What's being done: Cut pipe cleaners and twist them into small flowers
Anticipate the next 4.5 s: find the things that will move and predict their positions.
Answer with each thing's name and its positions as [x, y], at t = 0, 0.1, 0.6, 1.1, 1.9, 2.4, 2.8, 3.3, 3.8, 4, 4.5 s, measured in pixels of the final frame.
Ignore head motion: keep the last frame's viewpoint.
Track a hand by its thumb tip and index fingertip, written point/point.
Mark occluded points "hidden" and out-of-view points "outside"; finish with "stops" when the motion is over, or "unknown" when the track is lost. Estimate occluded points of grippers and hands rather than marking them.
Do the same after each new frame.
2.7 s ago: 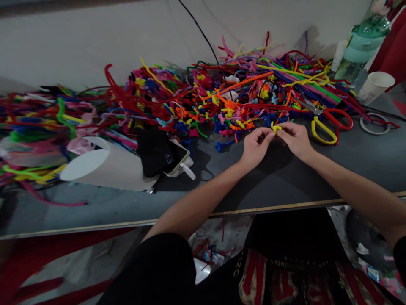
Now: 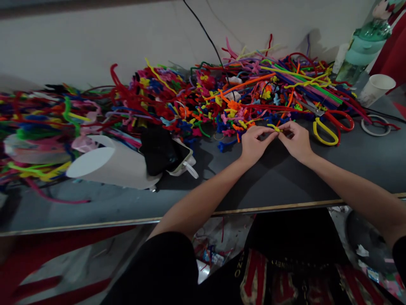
left hand: [276, 132]/[274, 132] [276, 132]/[274, 133] [275, 130]/[275, 136] [279, 134]/[275, 131] [273, 131]/[273, 135] [272, 125]/[269, 131] [272, 126]/[270, 133] [273, 128]/[271, 129] [272, 129]/[271, 132] [273, 132]/[272, 135] [273, 133]/[274, 135]

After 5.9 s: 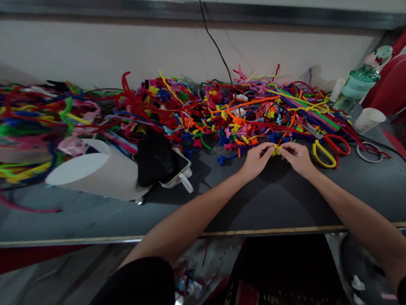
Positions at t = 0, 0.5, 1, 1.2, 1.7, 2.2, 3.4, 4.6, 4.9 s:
yellow pipe cleaner flower: [277, 150] [277, 146] [278, 150] [277, 150] [275, 149] [276, 154] [276, 160] [273, 153] [275, 156]
left hand: [274, 148]/[276, 148] [275, 146]/[275, 145] [277, 150]/[277, 149] [276, 149]/[274, 150] [278, 151]/[276, 152] [279, 152]/[275, 157] [281, 156]/[279, 162] [277, 153]/[274, 155] [281, 155]/[277, 161]

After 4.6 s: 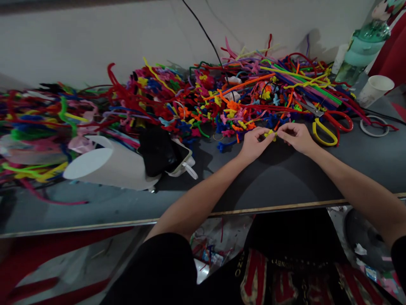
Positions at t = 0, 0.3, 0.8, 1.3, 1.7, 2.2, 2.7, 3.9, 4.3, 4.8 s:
yellow pipe cleaner flower: [271, 135] [274, 138] [271, 131] [275, 128] [270, 131] [268, 128] [268, 130] [270, 132] [269, 127] [267, 124]
scissors with red and yellow handles: [327, 121] [327, 121] [327, 121] [327, 121] [327, 121] [327, 121] [327, 121] [324, 120] [338, 112] [323, 111]
left hand: [276, 134]/[273, 137] [278, 136]/[276, 143] [270, 126]/[272, 126] [274, 129]/[276, 125] [276, 136]/[274, 125] [273, 130]/[271, 127] [273, 131]/[273, 133] [272, 134]/[268, 138] [270, 131]/[272, 136] [266, 128]/[270, 135]
right hand: [275, 133]/[277, 135] [274, 135]/[276, 136] [276, 130]/[274, 130] [276, 129]/[279, 139] [276, 129]/[276, 131] [274, 135]/[271, 136] [274, 134]/[272, 137] [323, 133]/[331, 118] [324, 119]/[342, 117] [312, 110]/[315, 120]

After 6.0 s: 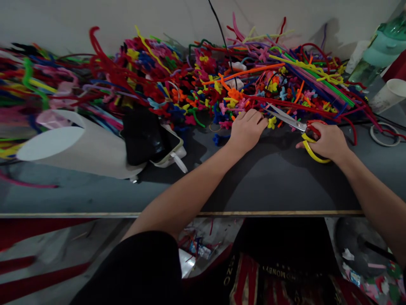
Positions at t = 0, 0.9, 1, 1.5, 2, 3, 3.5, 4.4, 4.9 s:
right hand: [296, 143]/[308, 134] [296, 143]/[308, 136] [296, 144]/[308, 135] [295, 143]/[309, 137] [296, 140]/[310, 137] [293, 141]/[309, 135] [294, 140]/[309, 137] [295, 141]/[310, 139] [296, 138]/[308, 124]

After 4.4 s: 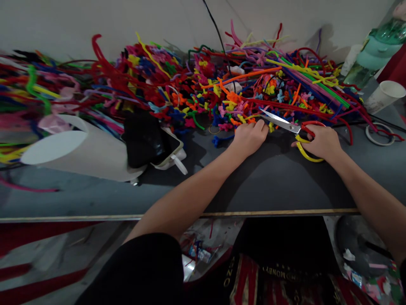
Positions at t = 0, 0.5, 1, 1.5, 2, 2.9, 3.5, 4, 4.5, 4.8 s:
scissors with red and yellow handles: [301, 132] [305, 129] [301, 132] [301, 132] [300, 133] [300, 132] [300, 133] [300, 133] [301, 132] [308, 126]
left hand: [262, 127]/[262, 132] [261, 127]/[264, 129] [263, 126]/[264, 130] [263, 125]/[264, 131] [262, 125]/[263, 131] [263, 126]/[265, 132] [263, 127]/[265, 131] [263, 127]/[265, 132] [263, 128]/[264, 132] [271, 129]/[271, 137]
right hand: [293, 142]/[308, 140] [294, 139]/[305, 125] [289, 144]/[305, 128] [290, 143]/[305, 129] [291, 143]/[303, 130] [290, 142]/[302, 133] [290, 144]/[302, 130] [290, 143]/[302, 132] [291, 140]/[304, 135] [295, 134]/[306, 127]

